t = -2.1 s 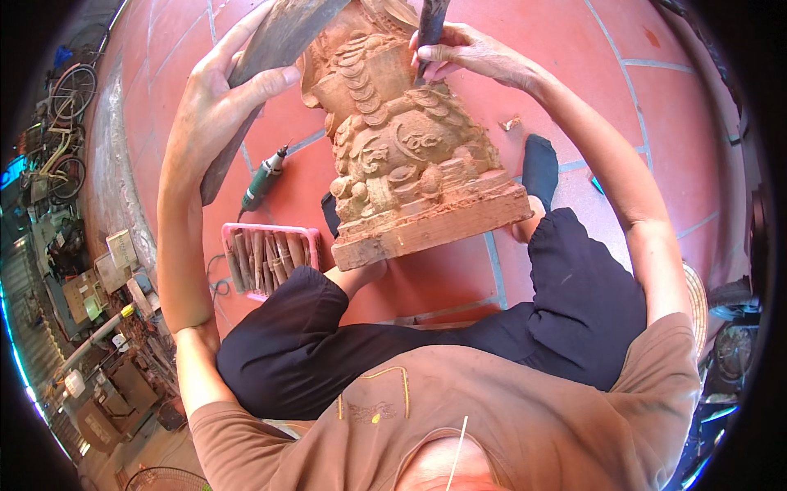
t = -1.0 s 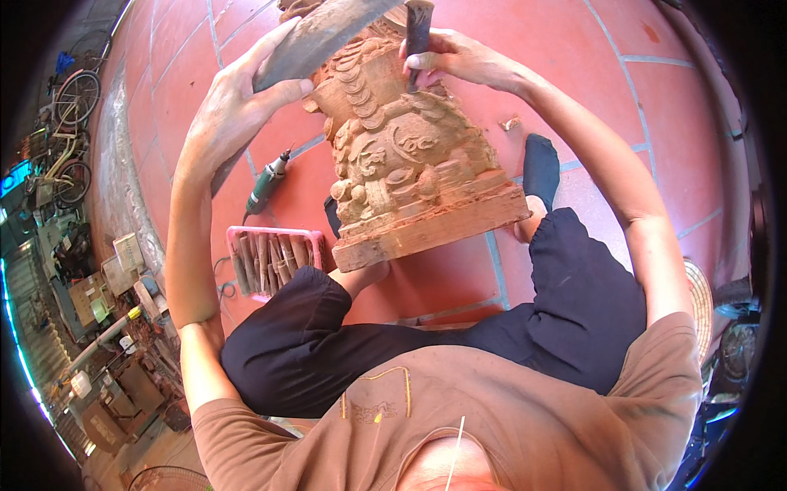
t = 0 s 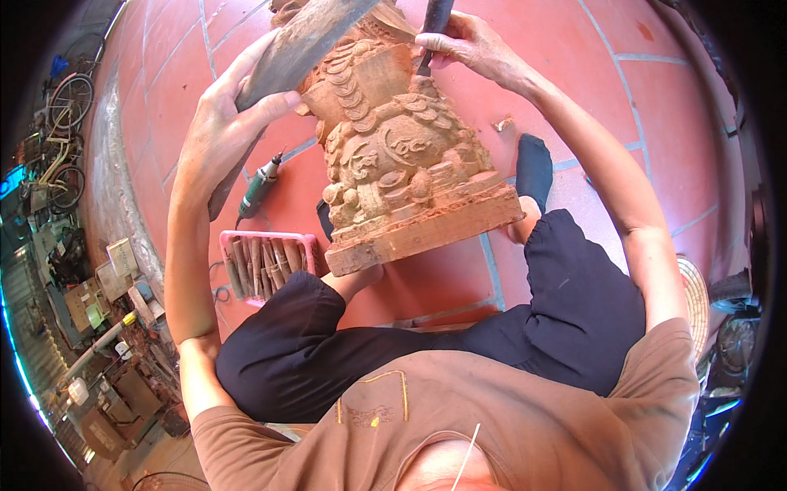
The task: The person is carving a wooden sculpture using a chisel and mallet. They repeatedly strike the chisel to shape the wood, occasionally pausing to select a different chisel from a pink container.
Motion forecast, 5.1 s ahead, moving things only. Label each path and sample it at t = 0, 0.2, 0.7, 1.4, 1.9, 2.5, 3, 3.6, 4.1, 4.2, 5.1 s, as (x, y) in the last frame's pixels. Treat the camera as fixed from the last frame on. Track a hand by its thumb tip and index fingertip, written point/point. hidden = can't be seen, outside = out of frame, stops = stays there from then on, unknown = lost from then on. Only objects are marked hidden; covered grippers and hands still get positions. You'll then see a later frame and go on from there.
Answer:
long flat wooden mallet: (268, 76) (274, 84) (269, 95) (314, 87) (291, 82) (289, 88) (268, 93) (268, 103) (267, 107) (283, 125) (280, 139)
dark-handled chisel: (433, 31) (436, 40) (424, 51) (422, 53) (422, 46) (402, 52) (405, 50) (403, 46) (386, 53) stops
left hand: (299, 95)/(277, 42) (299, 109)/(279, 54) (301, 111)/(280, 46) (333, 112)/(318, 47) (321, 105)/(300, 38) (314, 114)/(292, 42) (294, 112)/(272, 51) (298, 125)/(275, 62) (299, 131)/(269, 66) (296, 144)/(269, 85) (305, 163)/(274, 104)
right hand: (420, 43)/(419, 39) (418, 54)/(422, 50) (410, 66)/(420, 44) (408, 67)/(417, 45) (407, 63)/(415, 49) (393, 68)/(401, 47) (402, 75)/(406, 58) (397, 68)/(391, 52) (388, 70)/(384, 52) (387, 73)/(380, 53) (394, 70)/(382, 45)

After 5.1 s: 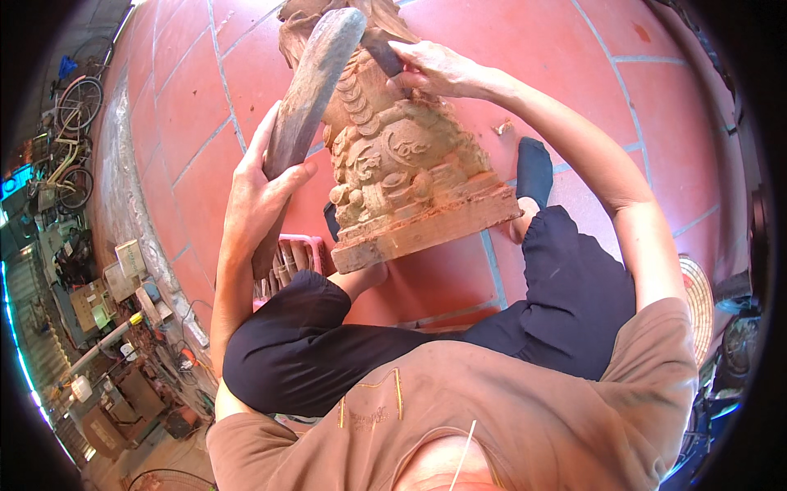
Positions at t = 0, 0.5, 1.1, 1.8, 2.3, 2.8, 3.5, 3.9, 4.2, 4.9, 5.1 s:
long flat wooden mallet: (289, 141) (280, 134) (291, 127) (296, 133) (294, 131) (291, 123) (299, 135) (304, 138) (307, 143) (329, 151) (330, 153)
dark-handled chisel: (389, 61) (404, 54) (398, 63) (412, 62) (404, 54) (399, 51) (441, 31) (447, 48) (440, 43) (454, 51) (454, 53)
left hand: (313, 164)/(284, 109) (305, 159)/(271, 100) (318, 149)/(284, 87) (318, 158)/(289, 93) (324, 152)/(290, 86) (324, 129)/(284, 68) (314, 162)/(288, 113) (319, 161)/(294, 111) (324, 165)/(301, 118) (341, 179)/(320, 131) (340, 180)/(319, 134)
right hand: (396, 78)/(384, 54) (399, 73)/(400, 61) (400, 85)/(403, 68) (408, 83)/(410, 73) (402, 71)/(406, 64) (404, 69)/(402, 63) (425, 45)/(428, 46) (430, 63)/(426, 61) (424, 61)/(421, 55) (433, 60)/(434, 58) (435, 64)/(435, 63)

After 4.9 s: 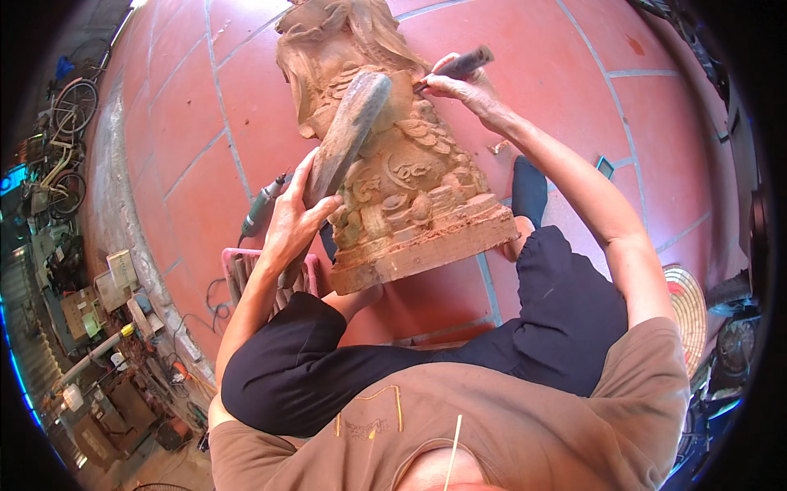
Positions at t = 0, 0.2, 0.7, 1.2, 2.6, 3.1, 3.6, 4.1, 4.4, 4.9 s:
long flat wooden mallet: (327, 172) (327, 173) (327, 174) (327, 173) (326, 176) (329, 174) (330, 174) (323, 173) (323, 171) (354, 26)
dark-handled chisel: (453, 70) (453, 72) (452, 64) (422, 37) (453, 63) (454, 48) (457, 53) (454, 55) stops
left hand: (339, 200)/(318, 151) (338, 201)/(316, 153) (340, 202)/(319, 153) (340, 202)/(318, 154) (340, 203)/(319, 155) (341, 202)/(319, 153) (342, 202)/(320, 153) (336, 202)/(315, 155) (334, 199)/(315, 154) (380, 48)/outside
right hand: (432, 79)/(432, 76) (434, 83)/(433, 82) (432, 74)/(431, 72) (409, 54)/(412, 48) (436, 77)/(434, 68) (432, 44)/(437, 53) (439, 46)/(444, 51) (438, 47)/(442, 50) stops

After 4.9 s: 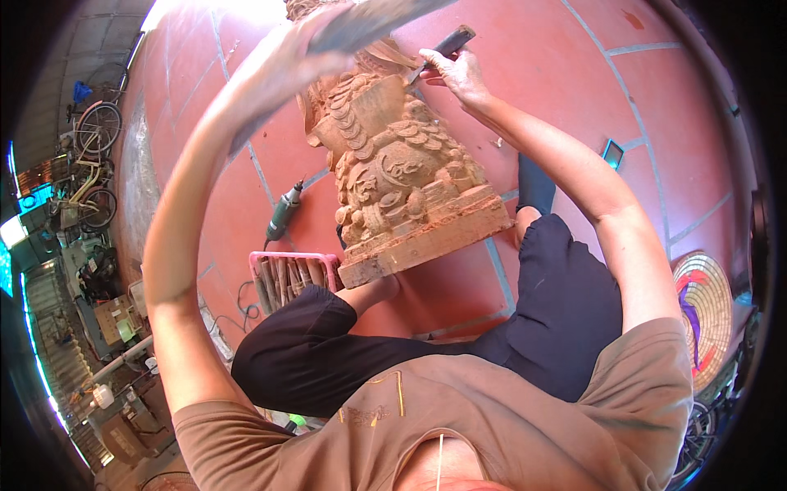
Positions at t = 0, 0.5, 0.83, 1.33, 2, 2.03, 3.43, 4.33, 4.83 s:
long flat wooden mallet: (327, 44) (384, 15) (391, 14) (376, 15) (384, 15) (386, 16) (355, 11) (351, 17) (301, 132)
left hand: (351, 61)/(353, 5) (404, 29)/outside (403, 33)/outside (402, 36)/outside (420, 17)/outside (416, 20)/outside (387, 16)/outside (371, 39)/(372, 8) (309, 150)/(300, 118)

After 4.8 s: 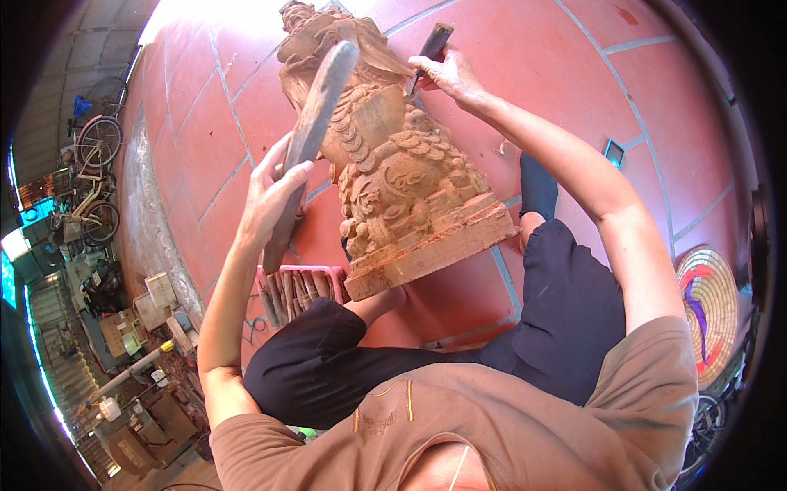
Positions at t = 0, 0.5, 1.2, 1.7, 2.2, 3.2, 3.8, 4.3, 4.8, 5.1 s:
long flat wooden mallet: (303, 147) (333, 94) (359, 35) (360, 17) (375, 22) (375, 43) (313, 157) (327, 179) stops
dark-handled chisel: (428, 55) (419, 55) (421, 59) (427, 56) (428, 57) (429, 63) (447, 60) (425, 64) (414, 57) (397, 65)
left hand: (311, 165)/(301, 133) (349, 112)/(327, 62) (366, 47)/(374, 4) (373, 33)/outside (393, 37)/outside (381, 57)/(387, 17) (318, 178)/(310, 168) (336, 206)/(321, 181) (339, 208)/(325, 183) (340, 208)/(326, 185)
right hand: (410, 57)/(420, 58) (405, 63)/(414, 60) (407, 64)/(417, 59) (408, 60)/(419, 60) (413, 59)/(422, 62) (412, 64)/(419, 67) (431, 57)/(436, 61) (407, 72)/(417, 66) (395, 71)/(411, 63) (383, 83)/(395, 63)

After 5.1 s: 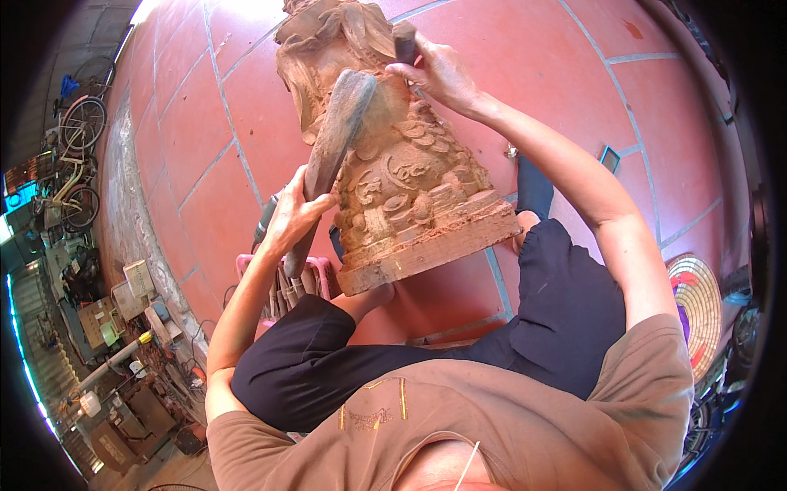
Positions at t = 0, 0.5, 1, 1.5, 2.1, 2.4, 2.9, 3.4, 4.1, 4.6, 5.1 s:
long flat wooden mallet: (323, 168) (299, 135) (300, 126) (321, 129) (314, 139) (312, 131) (315, 126) (310, 143) (321, 148) (346, 113) (357, 124)
dark-handled chisel: (406, 52) (396, 56) (395, 55) (394, 60) (421, 48) (407, 53) (400, 53) (447, 55) (445, 69) (429, 70) (428, 82)
left hand: (335, 196)/(320, 171) (321, 162)/(312, 144) (331, 141)/(313, 112) (338, 147)/(324, 122) (336, 158)/(324, 128) (340, 150)/(323, 117) (343, 146)/(328, 117) (329, 165)/(317, 138) (338, 176)/(322, 141) (370, 137)/(352, 93) (376, 148)/(359, 108)
right hand: (390, 69)/(403, 50) (393, 75)/(397, 54) (389, 75)/(395, 52) (388, 72)/(390, 53) (409, 65)/(415, 53) (396, 70)/(407, 58) (392, 70)/(400, 51) (430, 68)/(440, 63) (431, 83)/(428, 72) (424, 89)/(416, 75) (425, 98)/(416, 82)

